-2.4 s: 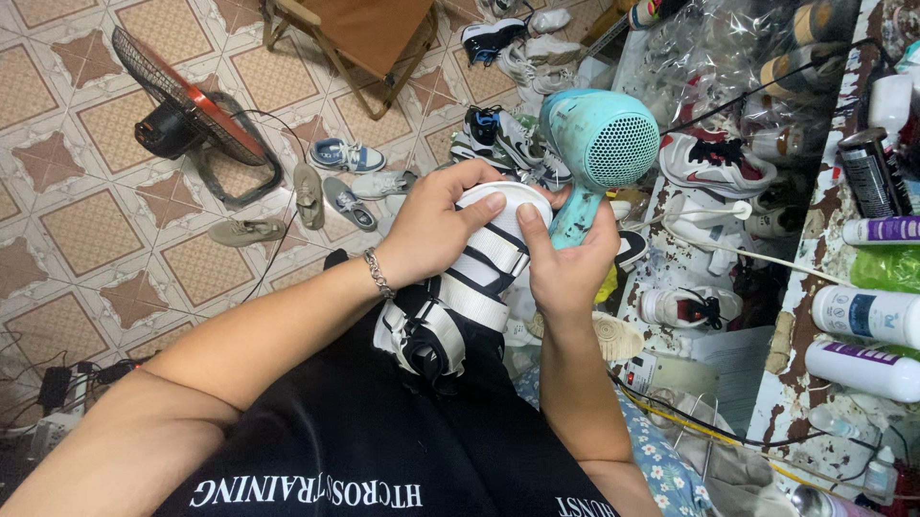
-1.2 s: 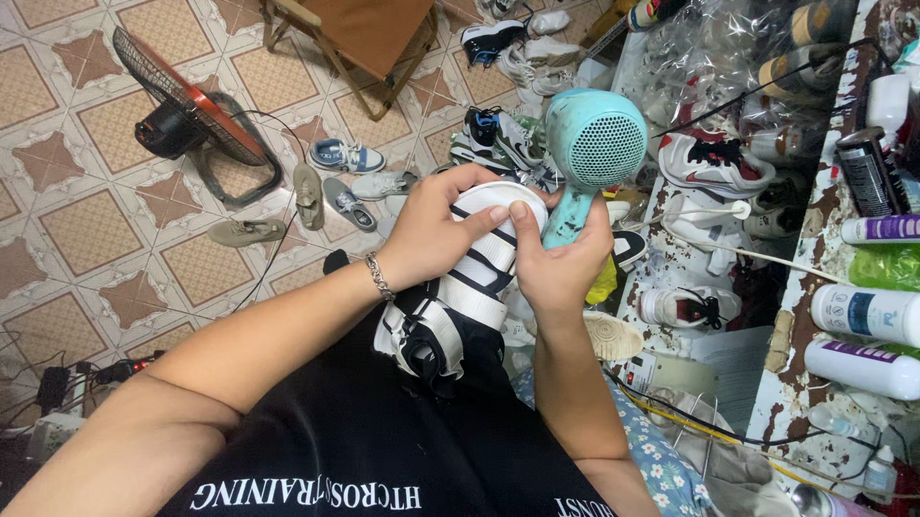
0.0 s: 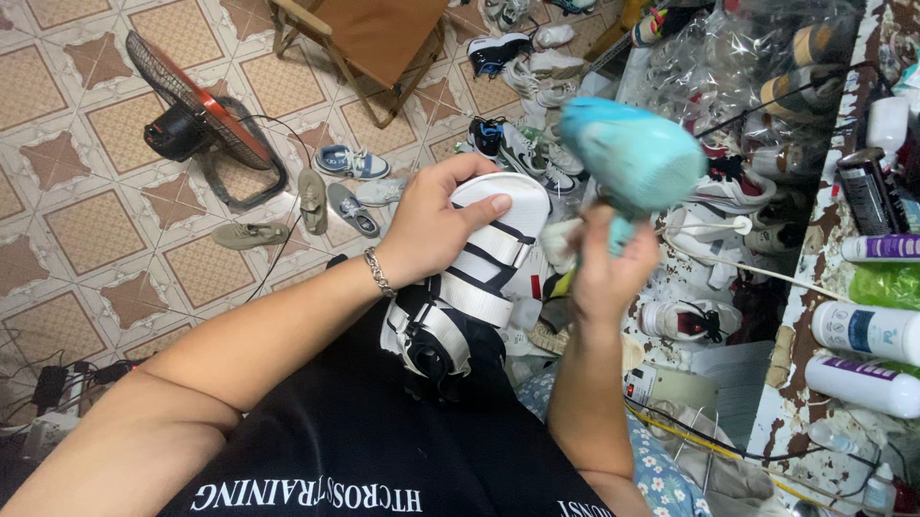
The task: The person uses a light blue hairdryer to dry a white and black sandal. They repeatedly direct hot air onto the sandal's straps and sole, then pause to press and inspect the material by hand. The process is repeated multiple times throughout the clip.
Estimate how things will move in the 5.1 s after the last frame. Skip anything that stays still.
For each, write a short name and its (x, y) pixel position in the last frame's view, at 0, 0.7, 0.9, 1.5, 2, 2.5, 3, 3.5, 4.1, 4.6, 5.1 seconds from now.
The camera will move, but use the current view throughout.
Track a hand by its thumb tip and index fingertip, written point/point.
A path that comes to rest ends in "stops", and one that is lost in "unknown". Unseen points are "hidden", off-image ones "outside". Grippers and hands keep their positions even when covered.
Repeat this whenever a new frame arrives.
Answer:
white and black strap sandal: (471, 276) (468, 274) (466, 275) (464, 274) (465, 274) (465, 272) (464, 266) stops
light blue hairdryer: (630, 161) (648, 232) (630, 235) (635, 240) (638, 245) (665, 246) (665, 240) (660, 231) (645, 228) (637, 226) (623, 220)
left hand: (503, 197)/(506, 180) (494, 191)/(494, 178) (494, 193)/(494, 180) (489, 190)/(489, 177) (491, 191)/(489, 179) (490, 189)/(489, 176) (493, 183)/(494, 170) (487, 175)/(486, 163) (486, 175)/(485, 162) (489, 174)/(487, 162) (495, 176)/(495, 165)
right hand: (602, 201)/(585, 215) (651, 281)/(612, 279) (632, 289)/(601, 281) (643, 297)/(625, 269) (645, 304)/(635, 258) (664, 306)/(663, 263) (665, 298)/(641, 282) (662, 287)/(628, 278) (643, 279)/(613, 276) (638, 279)/(612, 271) (622, 272)/(599, 268)

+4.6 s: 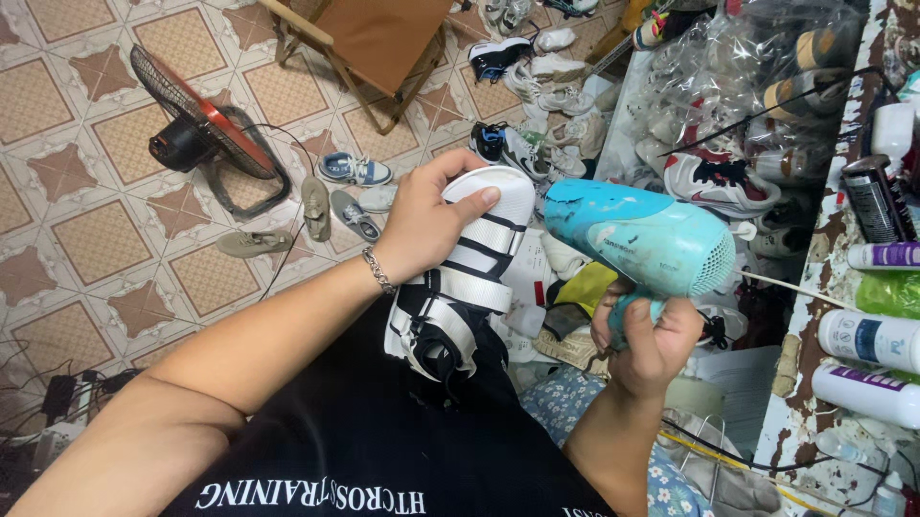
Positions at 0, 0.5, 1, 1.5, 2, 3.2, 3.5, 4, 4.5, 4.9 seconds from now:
white and black strap sandal: (467, 273) (469, 278) (468, 276) (467, 270) (466, 266) (464, 270) (467, 272) (465, 274) (448, 272) (478, 286)
light blue hairdryer: (643, 241) (628, 235) (644, 234) (640, 235) (648, 240) (650, 246) (653, 248) (656, 253) (639, 261) (680, 290)
left hand: (493, 190)/(491, 178) (499, 192)/(499, 180) (494, 192)/(492, 179) (497, 182)/(488, 181) (498, 172)/(486, 181) (501, 167)/(492, 183) (504, 169)/(492, 185) (496, 168)/(487, 179) (466, 165)/(462, 176) (499, 188)/(493, 195)
right hand: (644, 296)/(617, 286) (628, 287)/(605, 283) (641, 291)/(618, 280) (636, 289)/(615, 278) (643, 294)/(629, 281) (644, 301)/(637, 279) (646, 306)/(642, 281) (656, 308)/(647, 284) (621, 278)/(624, 286) (663, 298)/(679, 298)

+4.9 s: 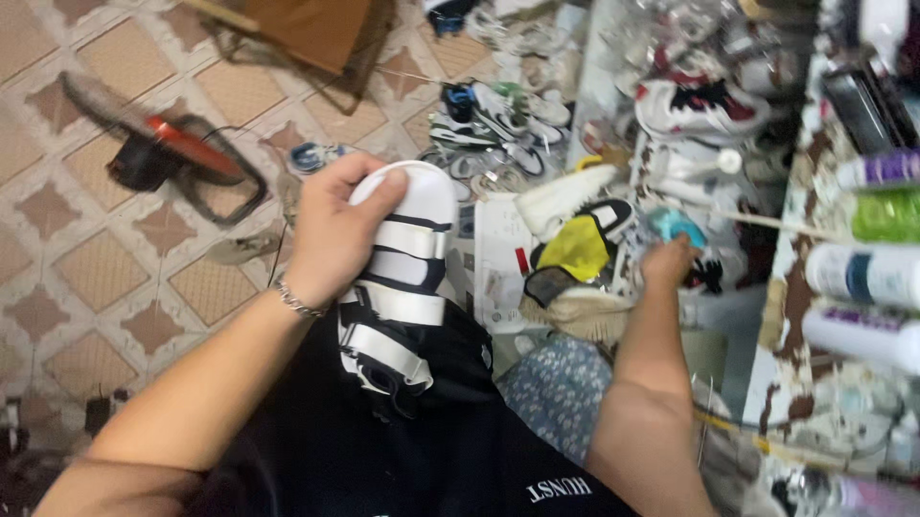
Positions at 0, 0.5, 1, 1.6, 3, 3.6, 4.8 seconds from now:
white and black strap sandal: (400, 280) (425, 278) (411, 298) (383, 302) (380, 333) (374, 337) (364, 316)
light blue hairdryer: (676, 230) (650, 233) stops
left hand: (404, 169)/(399, 177) (432, 179)/(421, 190) (429, 202)/(413, 205) (396, 204)/(390, 208) (372, 274)/(387, 248) (389, 279)/(396, 261) (392, 237)/(390, 223)
right hand: (658, 242)/(676, 239) (538, 206)/(530, 176) (446, 186)/(435, 174) (419, 232)/(421, 168) (421, 259)/(438, 229) (405, 294)/(426, 260) (387, 250)/(397, 226)

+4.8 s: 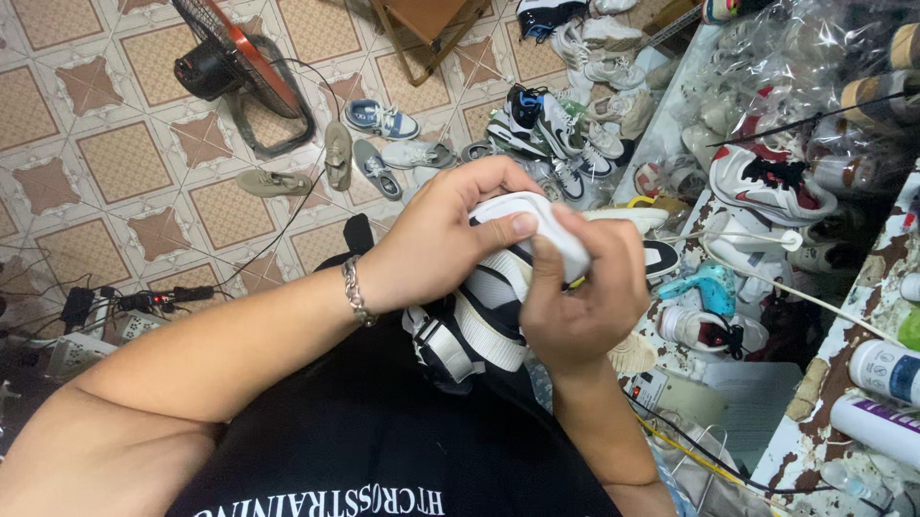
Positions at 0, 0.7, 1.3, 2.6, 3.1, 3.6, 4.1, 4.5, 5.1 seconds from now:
white and black strap sandal: (492, 287) (508, 250) (493, 228) (490, 227) (489, 250) (491, 261) (492, 263) (492, 266) (511, 262)
left hand: (538, 221)/(538, 207) (530, 200)/(533, 156) (509, 173)/(511, 112) (502, 152)/(521, 112) (511, 174)/(527, 148) (512, 188)/(523, 169) (509, 194)/(521, 173) (514, 193)/(521, 177) (535, 193)/(551, 159)
right hand: (547, 233)/(560, 213) (578, 215)/(604, 161) (546, 230)/(535, 185) (527, 241)/(515, 189) (562, 198)/(613, 144) (528, 182)/(539, 175) (523, 190)/(535, 186) (524, 193)/(548, 183) (550, 187)/(579, 170)

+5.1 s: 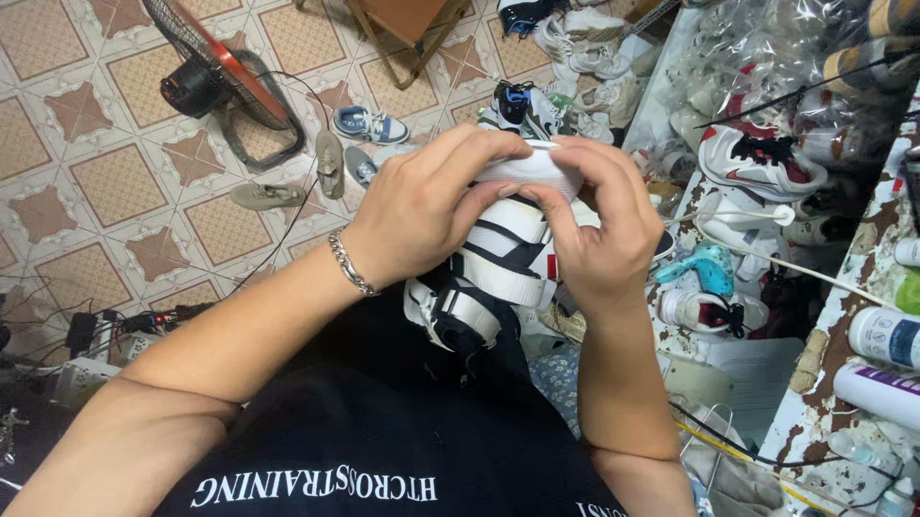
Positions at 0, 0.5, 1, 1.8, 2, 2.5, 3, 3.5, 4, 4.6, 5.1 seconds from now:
white and black strap sandal: (494, 251) (499, 243) (458, 207) (391, 191) (394, 185) (385, 188) (403, 191) (400, 193) (380, 194) (403, 186) (394, 197)
left hand: (514, 181)/(527, 146) (527, 166)/(532, 127) (440, 110)/(451, 123) (328, 107)/(338, 110) (303, 137)/(313, 131) (277, 156)/(292, 151) (283, 152)/(310, 153) (289, 175)/(305, 167) (254, 160)/(291, 144) (241, 152)/(285, 132) (297, 114)/(277, 51)
right hand: (528, 174)/(555, 155) (545, 169)/(577, 132) (521, 187)/(500, 158) (469, 235)/(441, 187) (471, 231)/(456, 200) (506, 199)/(477, 182) (520, 171)/(485, 203) (531, 182)/(497, 205) (510, 174)/(488, 217) (553, 190)/(529, 207) (519, 266)/(494, 212)

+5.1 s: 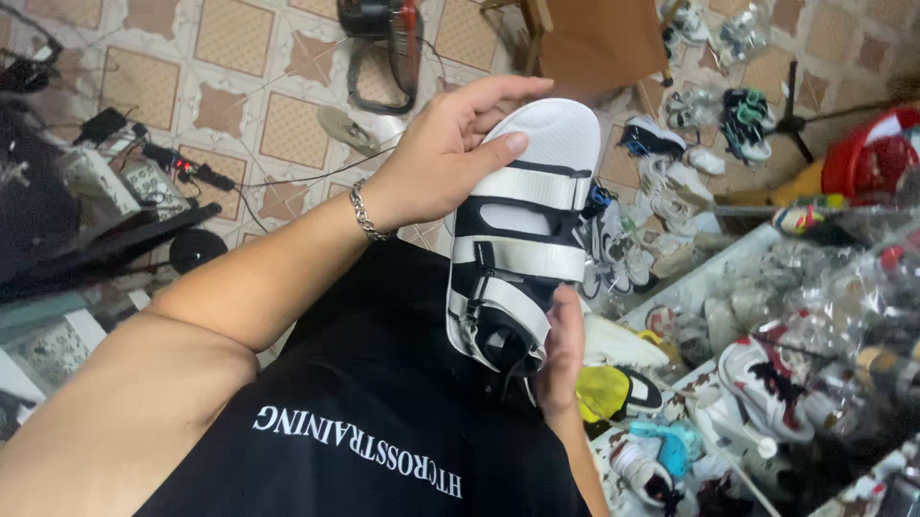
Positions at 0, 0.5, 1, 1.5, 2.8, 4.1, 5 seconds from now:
white and black strap sandal: (520, 237) (566, 297) (556, 299) (576, 325) (582, 341) (564, 337) (564, 347)
left hand: (526, 139)/(549, 85) (622, 210)/(659, 177) (616, 227)/(640, 212) (639, 255)/(672, 252) (673, 264)/(642, 269) (626, 284)/(635, 283) (627, 297)/(644, 292)
right hand: (569, 355)/(564, 293) (657, 242)/(688, 213) (651, 263)/(669, 241) (675, 294)/(689, 274) (638, 297)/(678, 281) (640, 299)/(645, 291) (644, 311)/(649, 309)

